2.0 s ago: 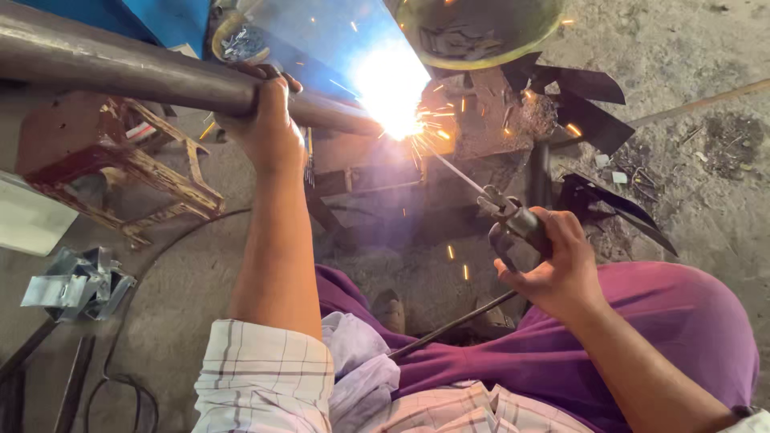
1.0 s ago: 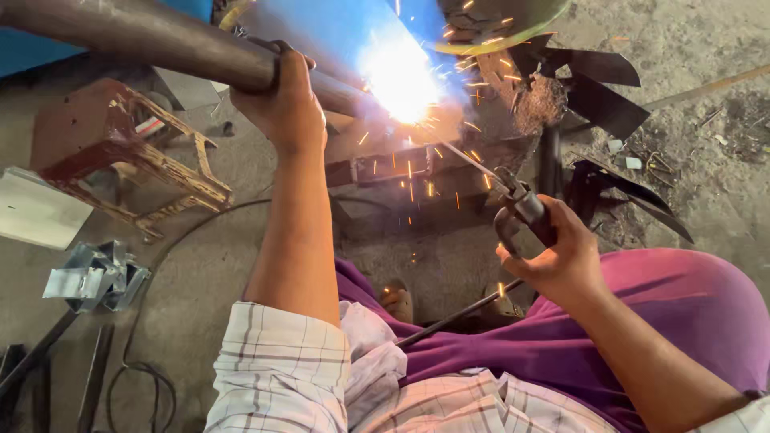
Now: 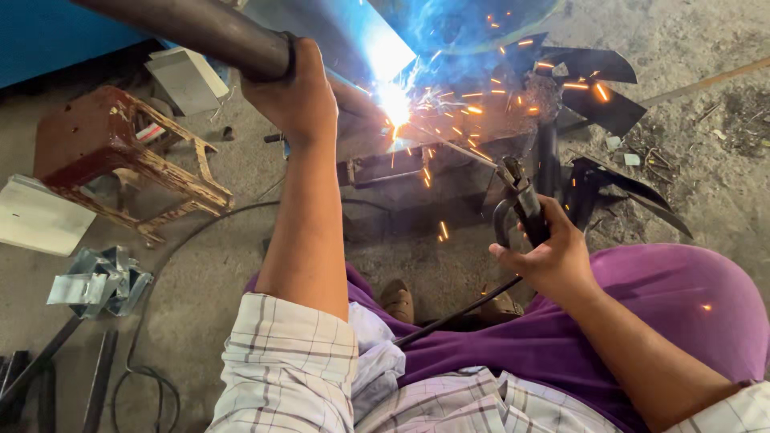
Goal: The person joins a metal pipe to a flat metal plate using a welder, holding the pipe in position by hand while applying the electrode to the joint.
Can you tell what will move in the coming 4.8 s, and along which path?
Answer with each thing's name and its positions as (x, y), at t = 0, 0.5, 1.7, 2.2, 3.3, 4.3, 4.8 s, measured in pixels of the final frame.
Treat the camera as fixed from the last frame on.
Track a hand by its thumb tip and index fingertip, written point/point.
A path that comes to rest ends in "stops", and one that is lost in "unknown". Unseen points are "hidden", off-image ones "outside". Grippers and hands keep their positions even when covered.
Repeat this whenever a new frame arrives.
metal pipe with attached flat plate: (255, 51) (260, 48) (257, 42) (222, 107) (398, 216) (394, 211) (394, 209)
welding electrode holder with rod: (525, 204) (530, 201) (572, 183) (661, 176) (509, 138) (499, 124) (528, 116)
left hand: (300, 37)/(271, 34) (301, 35)/(269, 33) (298, 32)/(278, 30) (292, 91)/(257, 79) (417, 333)/(431, 298) (415, 331)/(429, 293) (411, 327)/(425, 291)
right hand: (494, 251)/(521, 208) (495, 245)/(523, 219) (529, 219)/(554, 195) (592, 227)/(668, 162) (488, 211)/(527, 113) (486, 201)/(524, 108) (506, 195)/(557, 99)

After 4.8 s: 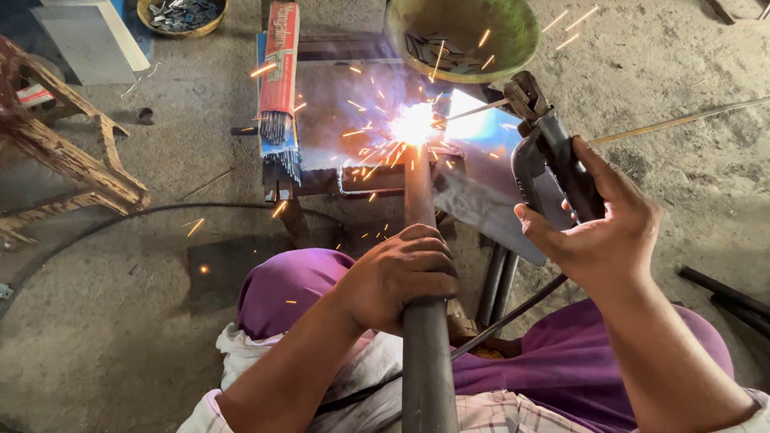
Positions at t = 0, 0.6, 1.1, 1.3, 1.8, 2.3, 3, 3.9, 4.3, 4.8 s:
metal pipe with attached flat plate: (420, 214) (414, 209) (410, 205) (412, 205) (410, 202) (406, 202) (428, 184) (442, 185) (443, 186) (435, 183)
welding electrode holder with rod: (553, 148) (562, 148) (549, 154) (540, 154) (555, 150) (576, 149) (564, 152) (568, 148) (569, 148) (565, 154)
left hand: (426, 331)/(454, 292) (422, 323)/(443, 282) (422, 307)/(432, 272) (431, 309)/(434, 276) (428, 308)/(431, 272) (430, 301)/(427, 267) (440, 263)/(439, 250) (438, 260)/(439, 250) (440, 255)/(435, 249) (429, 249)/(424, 241)
right hand: (525, 210)/(579, 139) (529, 209)/(585, 137) (522, 215)/(575, 145) (515, 219)/(568, 146) (527, 213)/(579, 148) (544, 204)/(587, 150) (531, 210)/(585, 154) (539, 209)/(594, 143) (541, 210)/(594, 148) (537, 209)/(587, 149)

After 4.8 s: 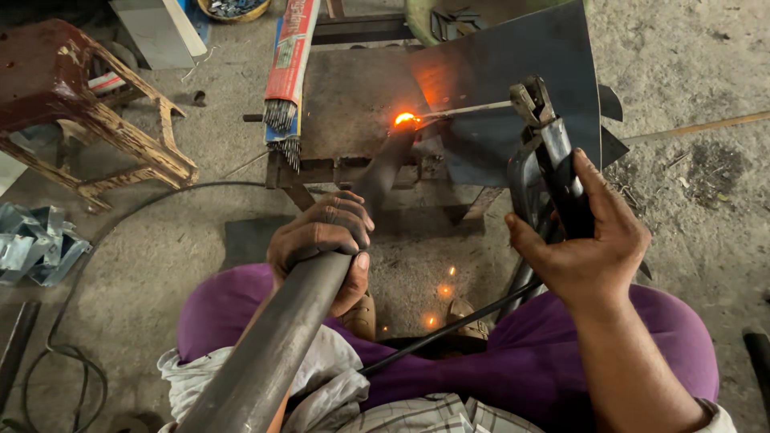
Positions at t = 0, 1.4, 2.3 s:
metal pipe with attached flat plate: (374, 186) (358, 201) (363, 204)
welding electrode holder with rod: (551, 156) (502, 225) (499, 244)
left hand: (364, 253)/(354, 245) (378, 291)/(368, 274) (388, 306)/(379, 280)
right hand: (514, 215)/(578, 152) (485, 256)/(523, 207) (496, 271)/(522, 228)

